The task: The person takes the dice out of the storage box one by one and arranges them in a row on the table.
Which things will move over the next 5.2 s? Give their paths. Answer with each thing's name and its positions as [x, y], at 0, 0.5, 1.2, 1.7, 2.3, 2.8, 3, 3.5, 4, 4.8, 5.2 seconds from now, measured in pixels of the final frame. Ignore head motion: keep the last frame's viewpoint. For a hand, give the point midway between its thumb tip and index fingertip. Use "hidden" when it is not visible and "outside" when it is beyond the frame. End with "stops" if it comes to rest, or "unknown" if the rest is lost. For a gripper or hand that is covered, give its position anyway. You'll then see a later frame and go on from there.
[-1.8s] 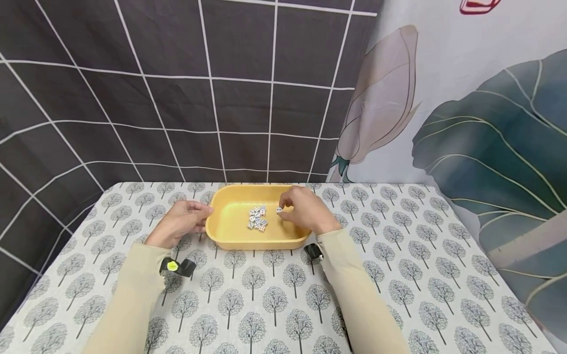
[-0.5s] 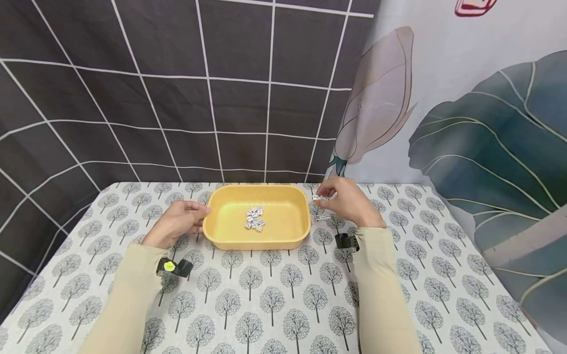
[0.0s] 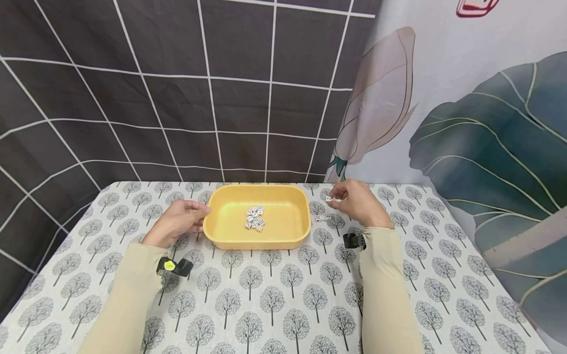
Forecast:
small white die: [328, 200] [336, 207] [334, 216] stops
right hand: [333, 202] [339, 212] [340, 220] [337, 220] [336, 208] [325, 201] [318, 201] [303, 202] [288, 205] [266, 222] [262, 226]

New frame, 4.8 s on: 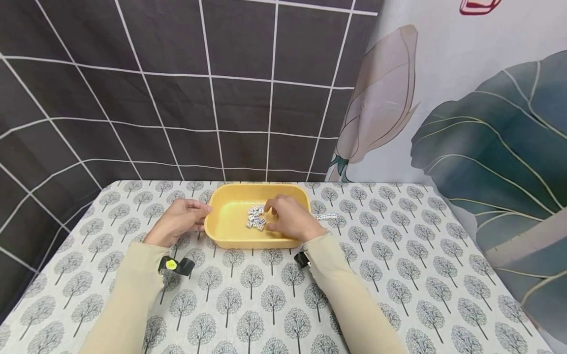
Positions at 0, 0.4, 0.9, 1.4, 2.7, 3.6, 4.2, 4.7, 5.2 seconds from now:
small white die: [263, 222] [263, 222] [265, 221] [267, 222] [277, 213] [295, 204] [312, 197] [326, 197] [335, 200]
right hand: [267, 222] [264, 225] [267, 225] [272, 226] [279, 218] [298, 208] [317, 202] [330, 201] [339, 205]

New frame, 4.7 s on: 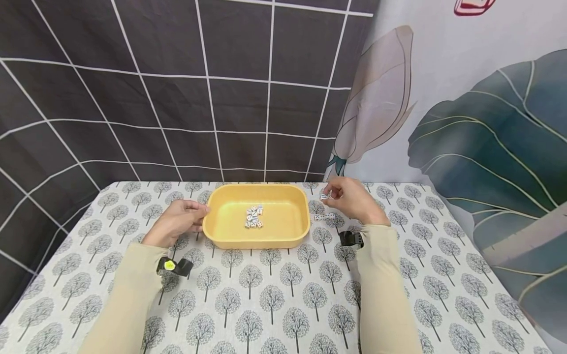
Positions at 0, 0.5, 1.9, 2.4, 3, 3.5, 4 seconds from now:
small white die: [323, 197] [333, 200] [338, 215] stops
right hand: [328, 201] [337, 204] [342, 219] [342, 212] [328, 201] [313, 199] [297, 201]

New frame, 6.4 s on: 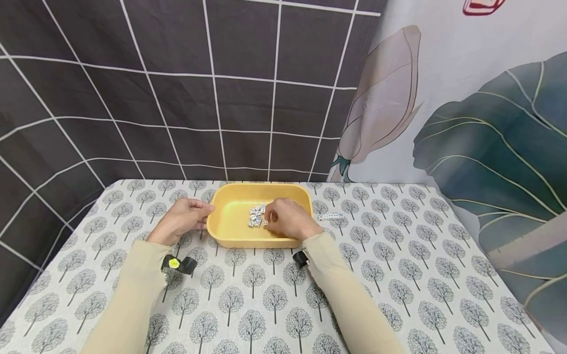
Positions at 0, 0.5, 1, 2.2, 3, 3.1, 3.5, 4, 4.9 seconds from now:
small white die: [265, 223] [271, 217] [278, 210] [306, 199] [325, 196] [328, 196] [337, 197] [345, 203] [347, 214]
right hand: [268, 227] [273, 222] [282, 215] [311, 203] [331, 200] [334, 200] [342, 201] [350, 207] [352, 219]

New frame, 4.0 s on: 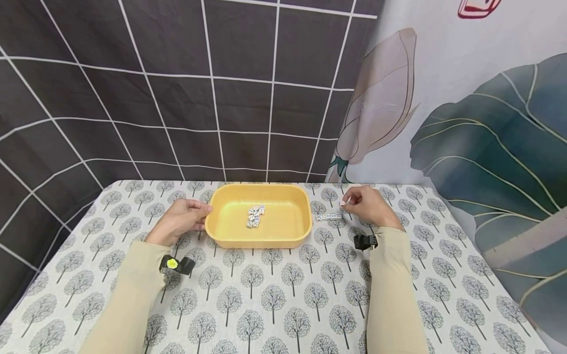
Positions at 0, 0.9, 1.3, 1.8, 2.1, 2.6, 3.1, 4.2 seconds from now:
small white die: [343, 204] [345, 215] stops
right hand: [348, 207] [350, 219] [349, 220] [347, 209] [343, 203] [329, 197] [311, 195] [277, 209]

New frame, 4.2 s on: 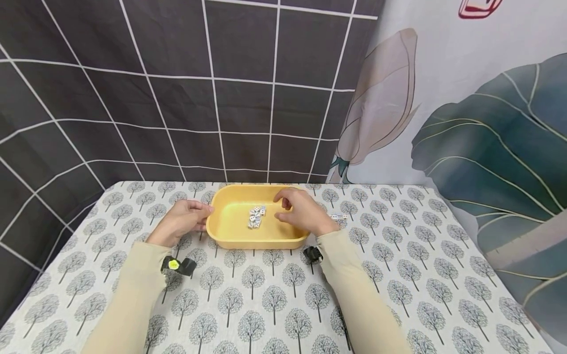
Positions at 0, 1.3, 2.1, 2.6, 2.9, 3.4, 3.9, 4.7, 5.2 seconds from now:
small white die: [263, 210] [265, 212] [273, 219] [270, 218] [270, 217] [279, 210] [287, 205] [304, 199] [316, 197]
right hand: [278, 210] [271, 216] [277, 224] [276, 224] [275, 223] [283, 214] [291, 208] [310, 203] [320, 202]

